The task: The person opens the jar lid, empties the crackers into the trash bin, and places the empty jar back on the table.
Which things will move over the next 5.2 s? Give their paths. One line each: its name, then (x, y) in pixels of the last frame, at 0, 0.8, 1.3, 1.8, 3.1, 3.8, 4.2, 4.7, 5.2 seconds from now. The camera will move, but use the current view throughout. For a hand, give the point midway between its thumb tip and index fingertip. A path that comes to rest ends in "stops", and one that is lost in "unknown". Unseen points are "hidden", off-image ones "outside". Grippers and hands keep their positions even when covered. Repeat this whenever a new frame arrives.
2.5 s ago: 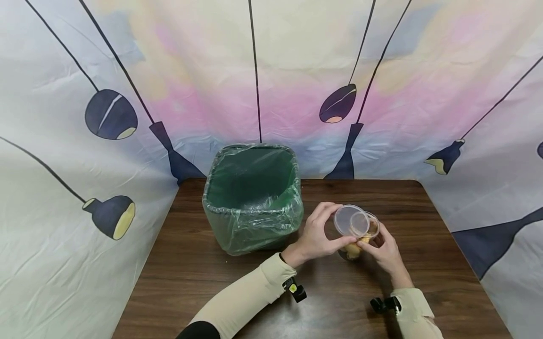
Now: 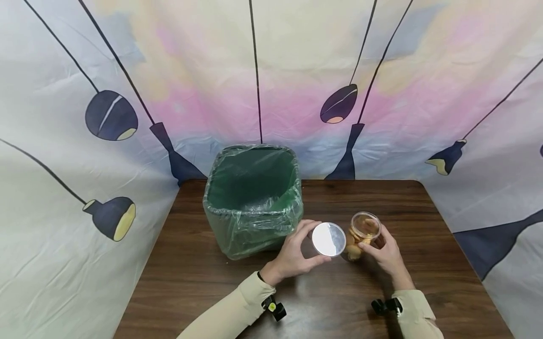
clear round plastic lid: (329, 239) (322, 245) (320, 246) (319, 248) (301, 255) (297, 258) (296, 264) (292, 268) (295, 274)
left hand: (321, 243) (313, 248) (311, 249) (310, 252) (292, 256) (288, 260) (287, 267) (283, 271) (286, 275)

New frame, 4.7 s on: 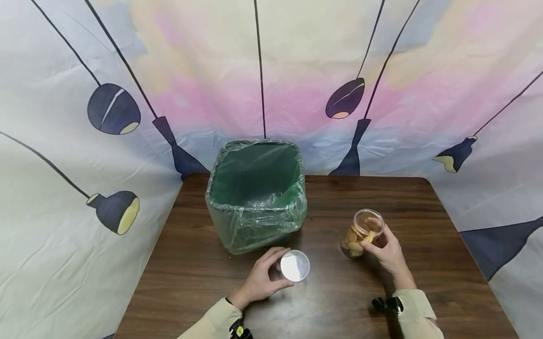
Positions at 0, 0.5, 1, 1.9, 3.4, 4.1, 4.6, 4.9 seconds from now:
clear round plastic lid: (294, 266) (298, 271) (299, 272) stops
left hand: (285, 268) (289, 272) (289, 274) (290, 280) stops

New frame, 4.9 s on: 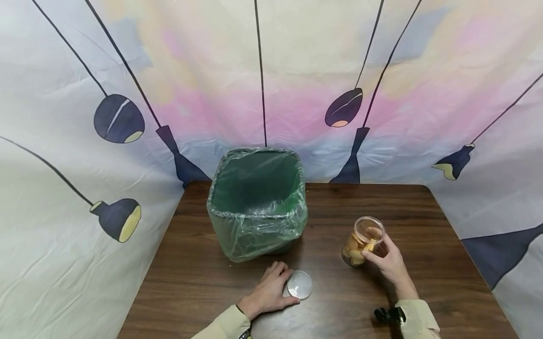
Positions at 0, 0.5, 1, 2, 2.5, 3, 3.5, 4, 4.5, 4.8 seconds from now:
left hand: (291, 289) (291, 288) (291, 287) (290, 284) (287, 280) (286, 290) (278, 290) (257, 277) (219, 242) (200, 221)

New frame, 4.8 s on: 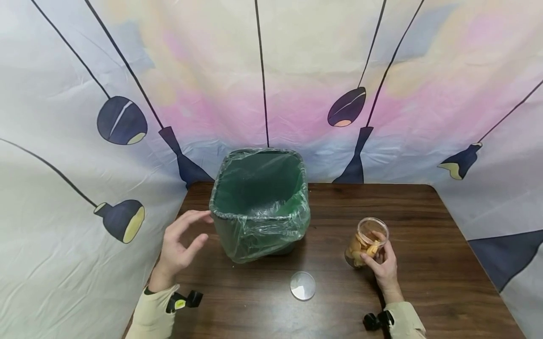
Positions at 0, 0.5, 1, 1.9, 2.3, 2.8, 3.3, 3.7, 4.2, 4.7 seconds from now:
left hand: (202, 223) (185, 203) (189, 192) (200, 183) (204, 183) (210, 180) stops

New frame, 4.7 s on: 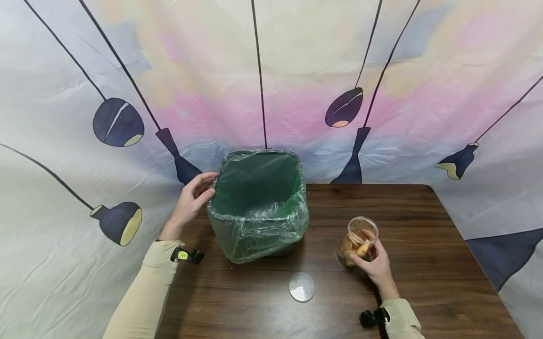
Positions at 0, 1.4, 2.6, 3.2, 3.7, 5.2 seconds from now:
clear jar of crackers: (357, 242) (357, 233) (355, 210) (351, 200) (349, 192) (334, 172)
right hand: (351, 244) (352, 234) (350, 209) (345, 199) (343, 191) (326, 173)

